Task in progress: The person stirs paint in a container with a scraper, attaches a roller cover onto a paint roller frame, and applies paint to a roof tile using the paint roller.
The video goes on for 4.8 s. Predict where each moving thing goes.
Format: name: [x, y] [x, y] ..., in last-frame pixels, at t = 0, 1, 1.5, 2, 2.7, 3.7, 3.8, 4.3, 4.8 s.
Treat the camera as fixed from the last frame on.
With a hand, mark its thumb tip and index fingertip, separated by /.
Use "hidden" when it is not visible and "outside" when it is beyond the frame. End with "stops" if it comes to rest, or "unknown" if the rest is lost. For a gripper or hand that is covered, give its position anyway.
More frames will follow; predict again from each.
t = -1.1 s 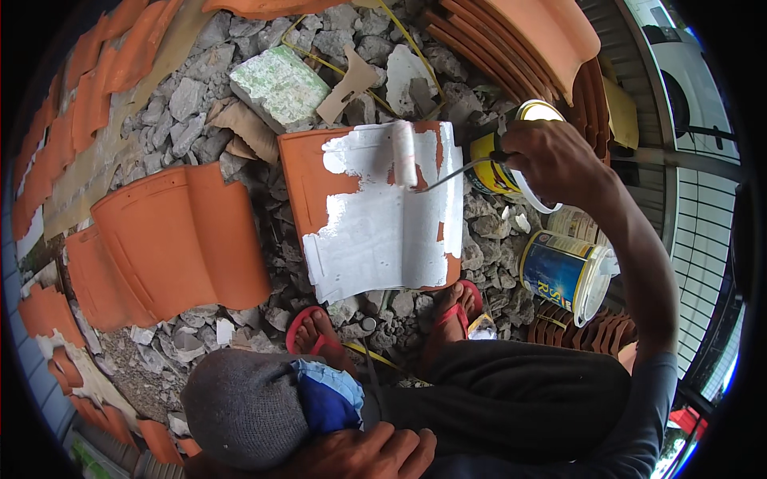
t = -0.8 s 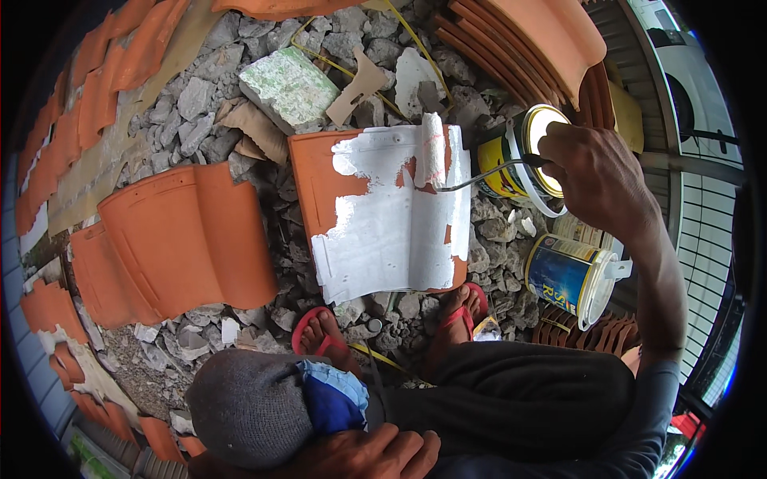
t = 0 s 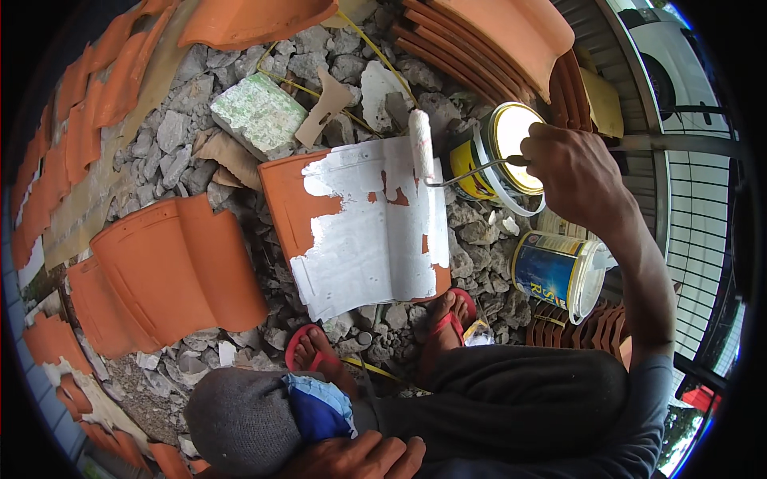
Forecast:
small paint roller: [422, 150] [355, 196] [378, 196] [340, 202] [357, 194] [311, 194] [293, 203] [284, 193] [299, 241]
left hand: [408, 469]/[413, 443] [411, 465]/[416, 437] [406, 465]/[414, 444] [406, 462]/[420, 442] [407, 465]/[418, 444] [406, 466]/[413, 445] [405, 467]/[411, 445] [403, 467]/[414, 443] [390, 463]/[400, 437]
right hand: [540, 162]/[547, 163] [461, 213]/[458, 209] [491, 215]/[480, 216] [449, 218]/[438, 214] [469, 190]/[464, 191] [416, 152]/[418, 145] [403, 158]/[403, 151] [425, 187]/[423, 172] [387, 289]/[382, 301]

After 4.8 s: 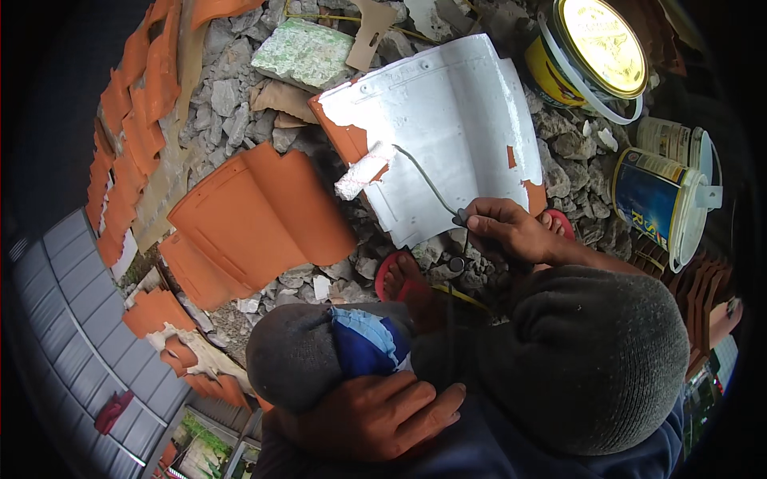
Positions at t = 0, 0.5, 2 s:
small paint roller: [367, 169] [335, 133] [387, 167]
right hand: [468, 213]/[464, 227] [438, 191]/[444, 205] [487, 115]/[482, 115]

